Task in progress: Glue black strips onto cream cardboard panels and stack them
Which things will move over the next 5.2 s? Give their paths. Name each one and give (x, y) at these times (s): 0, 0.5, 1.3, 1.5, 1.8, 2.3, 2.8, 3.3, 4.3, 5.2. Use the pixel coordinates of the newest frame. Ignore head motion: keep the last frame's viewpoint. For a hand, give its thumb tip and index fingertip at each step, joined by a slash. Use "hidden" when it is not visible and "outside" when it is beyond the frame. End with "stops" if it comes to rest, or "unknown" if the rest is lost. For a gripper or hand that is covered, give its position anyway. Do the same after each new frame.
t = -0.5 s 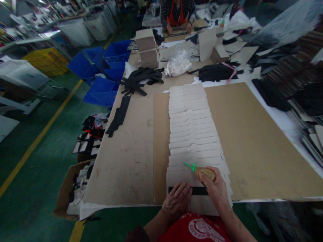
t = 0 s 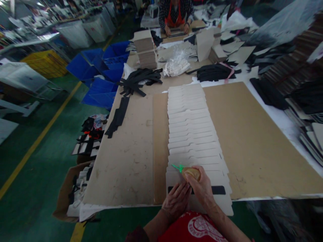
amber glue bottle with green nozzle: (190, 173) (205, 174) (212, 170) (216, 170) (222, 170) (240, 173) (237, 172) (230, 174) (227, 166) (215, 161)
right hand: (188, 174)/(191, 169) (201, 173)/(205, 170) (209, 169)/(212, 166) (212, 168)/(216, 165) (218, 169)/(221, 166) (237, 171)/(240, 170) (235, 170)/(238, 169) (232, 169)/(227, 170) (225, 162)/(227, 163) (213, 159)/(215, 159)

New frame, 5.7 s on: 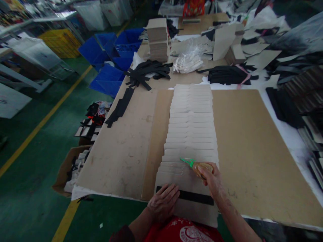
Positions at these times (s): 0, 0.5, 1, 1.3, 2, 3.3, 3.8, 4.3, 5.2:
amber glue bottle with green nozzle: (202, 168) (192, 167) (184, 166) (183, 167) (194, 164) (186, 163) (197, 164) (202, 164) (212, 166)
left hand: (174, 205)/(181, 193) (174, 207)/(181, 194) (175, 208)/(181, 194) (174, 209)/(181, 194) (161, 166)/(166, 160) (163, 162)/(168, 154) stops
right hand: (199, 166)/(202, 165) (189, 164)/(193, 164) (180, 163)/(184, 162) (181, 163)/(183, 162) (193, 160)/(195, 159) (183, 160)/(188, 159) (194, 160)/(198, 159) unknown

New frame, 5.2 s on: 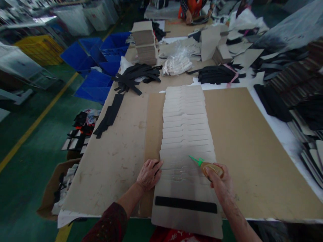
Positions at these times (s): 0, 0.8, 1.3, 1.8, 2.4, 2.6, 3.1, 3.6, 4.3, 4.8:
amber glue bottle with green nozzle: (211, 170) (233, 173) (226, 173) (210, 171) (216, 171) (225, 167) (219, 165) (209, 163) (198, 162) (187, 162)
right hand: (207, 167)/(212, 166) (229, 168)/(234, 169) (222, 168)/(226, 169) (207, 168)/(211, 167) (219, 166)/(215, 166) (227, 163)/(225, 164) (218, 160)/(221, 160) (206, 159)/(210, 160) (196, 158)/(198, 159) (184, 159)/(188, 158)

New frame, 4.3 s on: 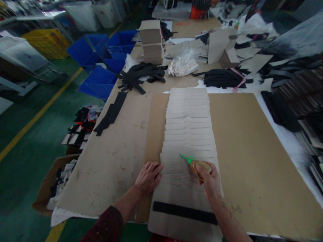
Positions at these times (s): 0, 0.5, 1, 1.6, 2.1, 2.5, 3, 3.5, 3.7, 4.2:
amber glue bottle with green nozzle: (200, 168) (189, 168) (182, 167) (183, 160) (195, 160) (188, 161) (202, 161) (214, 162) (223, 163) (233, 164)
right hand: (198, 164)/(200, 165) (186, 164)/(189, 163) (180, 163)/(184, 162) (181, 157)/(185, 156) (193, 157)/(196, 157) (187, 158)/(190, 156) (200, 157)/(203, 156) (210, 158)/(216, 159) (219, 159)/(224, 160) (229, 160)/(234, 161)

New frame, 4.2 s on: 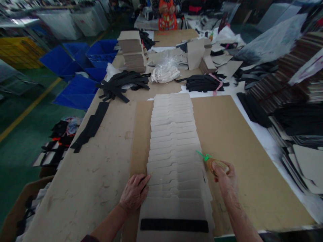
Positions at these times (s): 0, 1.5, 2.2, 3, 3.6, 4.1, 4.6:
amber glue bottle with green nozzle: (218, 166) (208, 160) (197, 159) (183, 160) (173, 160) (175, 159) (168, 153)
left hand: (146, 186)/(151, 175) (144, 164)/(150, 156) (144, 164)/(151, 155) stops
right hand: (213, 162)/(219, 163) (206, 157)/(210, 158) (194, 157)/(199, 156) unknown

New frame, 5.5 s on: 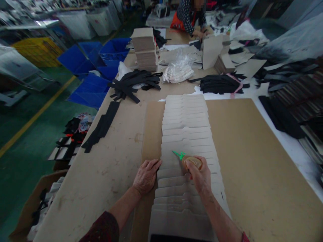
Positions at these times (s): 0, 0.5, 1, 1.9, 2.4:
amber glue bottle with green nozzle: (191, 163) (198, 162) (205, 162) (230, 165) (226, 166)

